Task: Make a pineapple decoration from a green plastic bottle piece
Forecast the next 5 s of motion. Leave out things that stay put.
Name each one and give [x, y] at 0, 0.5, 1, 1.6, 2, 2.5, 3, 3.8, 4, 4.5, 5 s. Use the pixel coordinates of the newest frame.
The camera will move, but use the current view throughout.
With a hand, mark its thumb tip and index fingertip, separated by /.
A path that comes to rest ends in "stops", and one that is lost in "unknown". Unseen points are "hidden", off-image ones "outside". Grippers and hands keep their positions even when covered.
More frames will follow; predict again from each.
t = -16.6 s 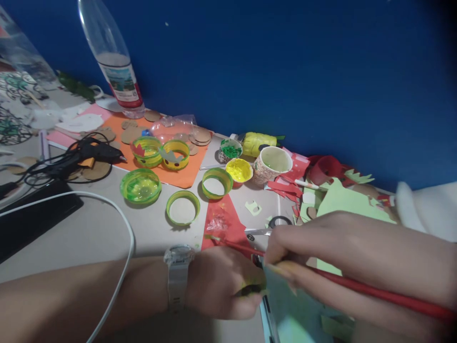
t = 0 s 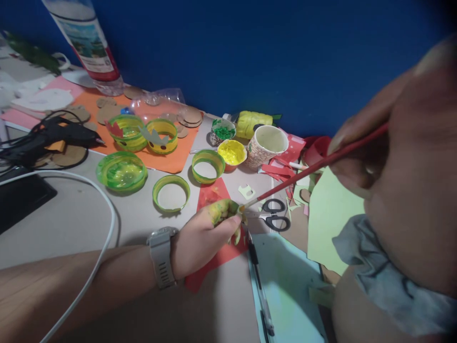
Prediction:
red paintbrush: hidden hidden [449, 56] outside outside [343, 169] [283, 196] [265, 196] stops
small light green paper cutout: [241, 211] [240, 210] [251, 228] [248, 224] [248, 223] [262, 260] [245, 218] [317, 327] [310, 318] [302, 310] [341, 273]
left hand: [239, 214]/[241, 226] [239, 214]/[237, 228] [247, 235]/[245, 245] [242, 234]/[240, 242] [243, 230]/[241, 241] [252, 270]/[251, 271] [242, 229]/[244, 238] unknown

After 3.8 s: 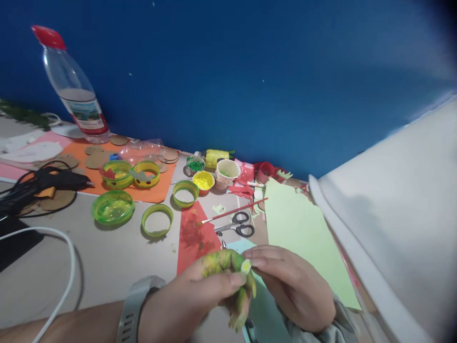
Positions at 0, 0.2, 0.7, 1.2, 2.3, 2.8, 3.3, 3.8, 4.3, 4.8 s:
small light green paper cutout: [246, 267] [244, 265] [242, 265] [265, 244] [226, 224] [234, 216] [229, 217] [212, 214] [296, 193] [361, 193]
green plastic bottle bottom: [113, 209] [113, 209] [113, 209] [113, 209] [113, 209] [107, 213] [106, 211] [98, 212] [229, 200] [253, 180]
left hand: [253, 270]/[245, 294] [252, 267]/[243, 291] [252, 268]/[241, 294] [256, 296]/[259, 307] [117, 219]/[88, 188] [118, 223]/[83, 188] [118, 224]/[82, 187] [94, 222]/[77, 182] [241, 232]/[212, 146] [286, 200]/[280, 166]
right hand: [264, 265]/[248, 261] [260, 263]/[246, 261] [261, 263]/[245, 262] [270, 245]/[259, 242] [226, 222]/[229, 219] [229, 218]/[235, 213] [225, 217]/[230, 212] [211, 213]/[213, 212] [287, 188]/[292, 195] [362, 179]/[359, 191]

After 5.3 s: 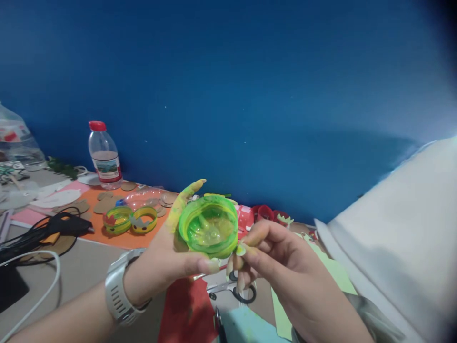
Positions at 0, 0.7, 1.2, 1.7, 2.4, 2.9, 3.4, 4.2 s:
small light green paper cutout: [241, 250] [242, 247] [232, 264] [229, 233] [254, 227] [278, 234] [287, 242] [322, 264]
green plastic bottle bottom: [208, 227] [207, 223] [198, 228] [202, 221] [120, 234] [94, 264] [90, 269] [90, 269]
yellow-green plastic ring: [137, 276] [137, 276] [137, 276] [137, 276] [137, 276] [137, 276] [137, 276] [156, 272]
left hand: [220, 261]/[198, 181] [224, 281]/[203, 178] [231, 290]/[176, 170] [225, 249]/[183, 173] [135, 251]/[127, 188] [114, 267]/[94, 224] [135, 308]/[126, 248] [166, 282]/[151, 241]
right hand: [238, 243]/[244, 251] [243, 241]/[250, 245] [240, 256]/[245, 262] [228, 234]/[233, 243] [252, 226]/[256, 226] [264, 235]/[276, 236] [272, 241]/[285, 241] [302, 255]/[315, 260]

